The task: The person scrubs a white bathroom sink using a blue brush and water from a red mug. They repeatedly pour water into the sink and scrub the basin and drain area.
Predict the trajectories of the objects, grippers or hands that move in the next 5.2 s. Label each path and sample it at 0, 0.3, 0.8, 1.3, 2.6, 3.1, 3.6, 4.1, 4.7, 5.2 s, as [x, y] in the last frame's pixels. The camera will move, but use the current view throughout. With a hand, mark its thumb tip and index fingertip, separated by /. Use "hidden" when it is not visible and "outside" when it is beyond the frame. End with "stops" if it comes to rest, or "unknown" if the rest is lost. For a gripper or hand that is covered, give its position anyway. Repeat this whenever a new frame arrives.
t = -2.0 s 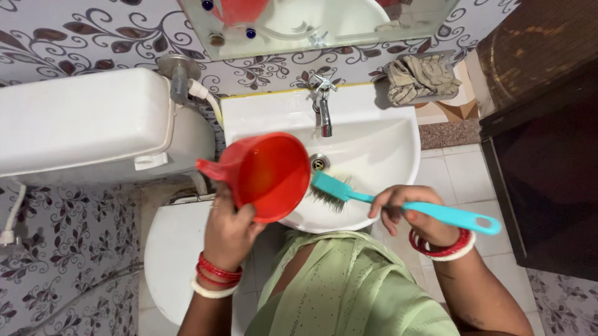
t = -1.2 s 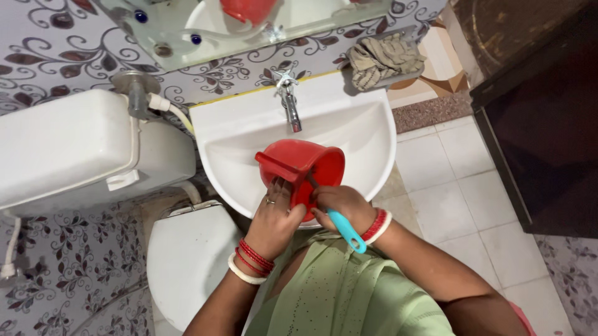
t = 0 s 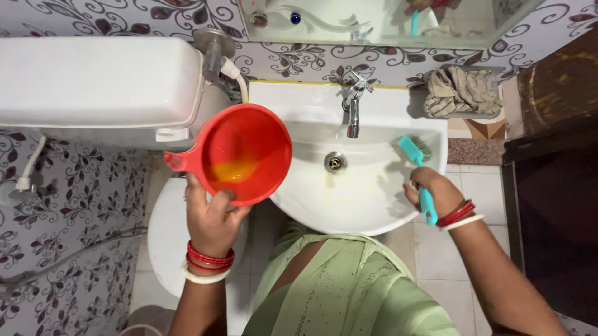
red plastic mug: [241, 154] [240, 148] [240, 151] [240, 155] [248, 155] [250, 163] [253, 175] [275, 222] [253, 269] [282, 157]
turquoise scrub brush: [420, 180] [354, 211] [409, 180] [385, 189] [347, 199] [378, 223] [400, 220] [381, 219] [364, 211] [363, 221]
left hand: [253, 198]/[229, 193] [249, 193]/[230, 186] [250, 196]/[228, 190] [250, 198]/[226, 193] [252, 202]/[230, 197] [256, 206]/[233, 201] [265, 221]/[241, 219] [298, 273]/[276, 279] [286, 313]/[263, 325] [309, 202]/[278, 205]
right hand: [408, 189]/[413, 184] [351, 207]/[344, 216] [395, 187]/[399, 188] [375, 197]/[372, 193] [359, 185]/[357, 208] [366, 257]/[370, 231] [388, 229]/[397, 217] [380, 219]/[386, 219] [364, 211]/[368, 210] [363, 228]/[366, 224]

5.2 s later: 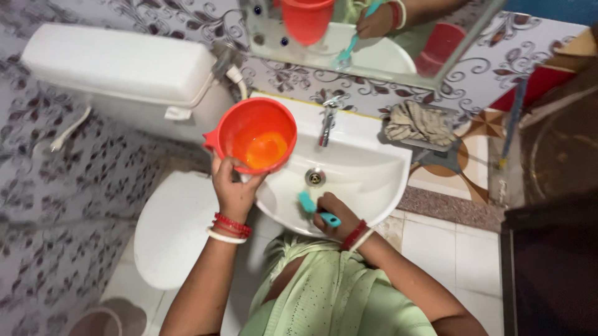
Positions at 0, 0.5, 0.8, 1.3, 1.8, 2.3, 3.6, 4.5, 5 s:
red plastic mug: [257, 135] [293, 97] [292, 96] [289, 93] stops
turquoise scrub brush: [319, 211] [341, 213] [363, 198] [334, 212] [305, 195] [338, 208] [346, 212] [311, 198] [353, 215]
left hand: [268, 169]/[241, 164] [299, 129]/[279, 118] [297, 125]/[273, 99] [299, 134]/[248, 91] [291, 137]/[250, 94] [261, 166]/[235, 144] [246, 164]/[232, 142] stops
right hand: [317, 217]/[321, 214] [339, 218]/[343, 215] [354, 209]/[361, 204] [335, 215]/[342, 211] [302, 200]/[307, 196] [338, 211]/[339, 209] [348, 217]/[350, 212] [311, 203]/[313, 201] [356, 217]/[353, 216]

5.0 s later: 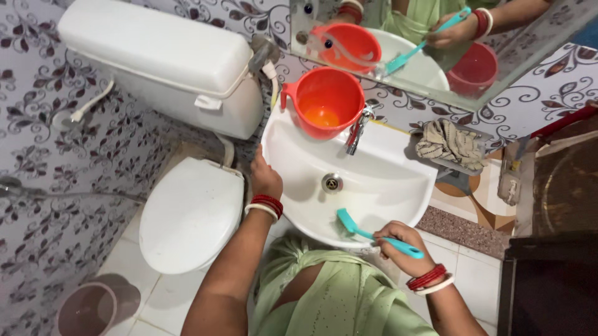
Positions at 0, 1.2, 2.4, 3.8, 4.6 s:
turquoise scrub brush: [377, 238] [353, 223] [338, 213] [349, 225] [396, 230]
right hand: [380, 241]/[376, 239] [351, 231]/[352, 224] [337, 214]/[340, 213] [347, 229]/[349, 225] [393, 230]/[395, 230]

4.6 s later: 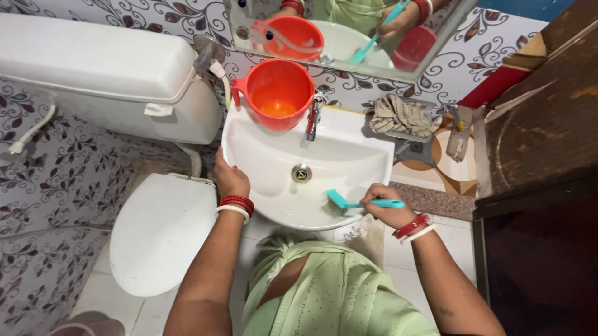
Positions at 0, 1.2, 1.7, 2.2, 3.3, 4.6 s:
red plastic mug: [278, 94] [278, 94] [278, 94] [283, 98] [298, 185] [246, 177]
turquoise scrub brush: [364, 204] [290, 172] [329, 203] [337, 212] [320, 207] [364, 223]
left hand: [234, 169]/[218, 149] [238, 172]/[218, 149] [241, 174]/[217, 150] [286, 138]/[262, 103] [282, 214]/[282, 206] [243, 213]/[232, 208]
right hand: [362, 205]/[363, 205] [289, 184]/[285, 179] [328, 212]/[331, 204] [337, 215]/[341, 212] [320, 223]/[310, 210] [367, 220]/[365, 224]

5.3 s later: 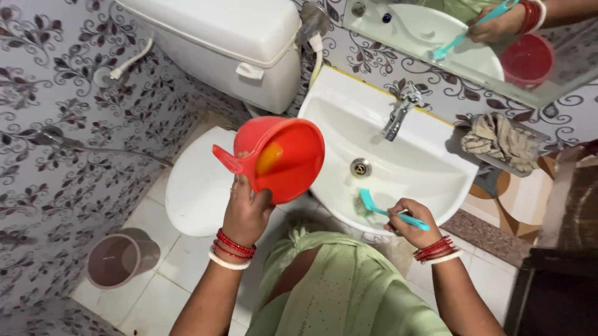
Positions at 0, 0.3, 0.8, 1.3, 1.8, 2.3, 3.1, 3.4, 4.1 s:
red plastic mug: [281, 158] [301, 145] [313, 127] [320, 125] [325, 123] [327, 101] [363, 89] [350, 83] [344, 75]
turquoise scrub brush: [392, 214] [367, 207] [371, 210] [371, 210] [366, 202] [379, 219] [324, 173] [351, 202] [331, 182]
left hand: [273, 202]/[265, 194] [284, 184]/[284, 180] [298, 165]/[297, 165] [303, 165]/[302, 167] [307, 162]/[307, 162] [317, 139]/[310, 126] [347, 124]/[346, 84] [335, 117]/[328, 86] [343, 114]/[327, 62]
right hand: [392, 215]/[392, 216] [363, 216]/[368, 209] [368, 216]/[373, 211] [368, 217]/[373, 213] [361, 207]/[367, 202] [373, 226]/[375, 218] [313, 182]/[320, 175] [347, 209]/[354, 207] [324, 188]/[332, 181]

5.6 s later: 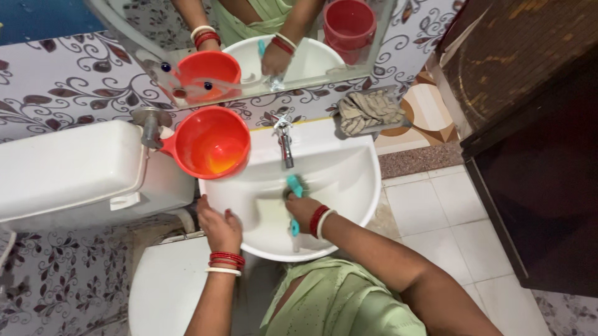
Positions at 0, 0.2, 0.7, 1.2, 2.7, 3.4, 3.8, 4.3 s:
turquoise scrub brush: [295, 204] [308, 218] [345, 198] [356, 195] [346, 222] [372, 213] [321, 227] [331, 227]
left hand: [227, 212]/[202, 197] [226, 213]/[203, 198] [230, 223]/[201, 217] [230, 228]/[206, 225] stops
right hand: [297, 223]/[294, 211] [305, 233]/[306, 223] [346, 213]/[348, 206] [358, 215]/[358, 206] [351, 224]/[340, 219] [379, 215]/[368, 213] [328, 229]/[318, 228] [339, 228]/[330, 227]

